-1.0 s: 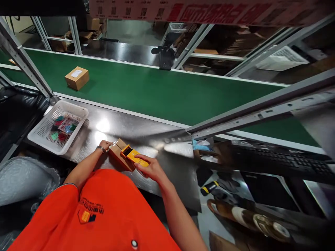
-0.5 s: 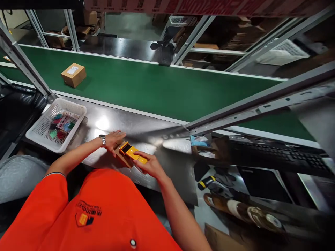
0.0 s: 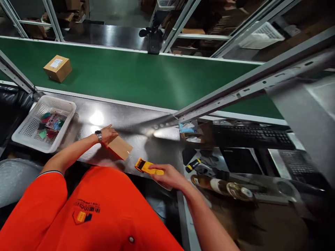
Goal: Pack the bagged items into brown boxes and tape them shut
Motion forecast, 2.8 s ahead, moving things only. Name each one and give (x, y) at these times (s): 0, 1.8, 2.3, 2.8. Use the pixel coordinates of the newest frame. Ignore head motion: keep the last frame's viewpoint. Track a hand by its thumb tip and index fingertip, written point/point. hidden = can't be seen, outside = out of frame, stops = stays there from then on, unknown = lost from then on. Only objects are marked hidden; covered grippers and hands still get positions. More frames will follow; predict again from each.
yellow tape dispenser: (150, 169) (146, 145) stops
white plastic basket: (45, 123) (52, 126) (86, 133) (89, 134)
bunch of colorful bagged items: (49, 126) (49, 126) (80, 136) (81, 134)
pink printed card: (55, 121) (55, 121) (88, 132) (88, 123)
left hand: (117, 142)/(119, 138) (75, 131)/(73, 131) (100, 151)/(102, 146) (93, 141)/(95, 139)

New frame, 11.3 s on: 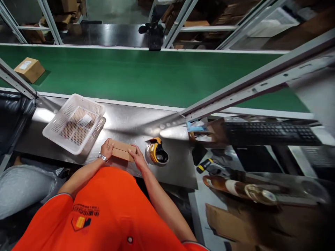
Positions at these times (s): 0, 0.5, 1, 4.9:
small brown cardboard box: (122, 152) (123, 152) (124, 155) (134, 158)
yellow tape dispenser: (157, 151) (157, 150) (133, 149) (165, 181)
left hand: (113, 143)/(112, 139) (116, 141)/(117, 141) (124, 139)/(125, 142) (127, 154)/(141, 146)
right hand: (128, 149)/(129, 145) (148, 151)/(158, 147) (141, 145)/(135, 145) (170, 191)/(169, 178)

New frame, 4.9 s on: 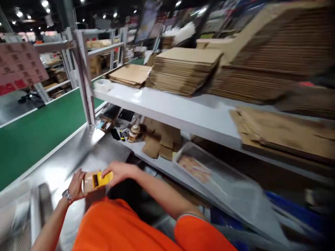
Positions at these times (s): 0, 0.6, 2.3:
small brown cardboard box: (93, 187) (75, 189) (78, 176)
yellow tape dispenser: (103, 180) (78, 182) (96, 163)
left hand: (87, 191)/(88, 172) (70, 201)/(66, 177) (71, 178)/(68, 180)
right hand: (113, 181)/(106, 175) (86, 184)/(80, 182) (83, 163)/(83, 154)

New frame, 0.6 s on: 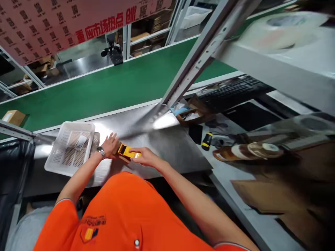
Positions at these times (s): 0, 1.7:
small brown cardboard box: (120, 153) (127, 146)
yellow tape dispenser: (129, 153) (159, 150)
left hand: (113, 158)/(116, 140) (121, 144)/(118, 143)
right hand: (134, 159)/(128, 153) (141, 140)/(143, 130)

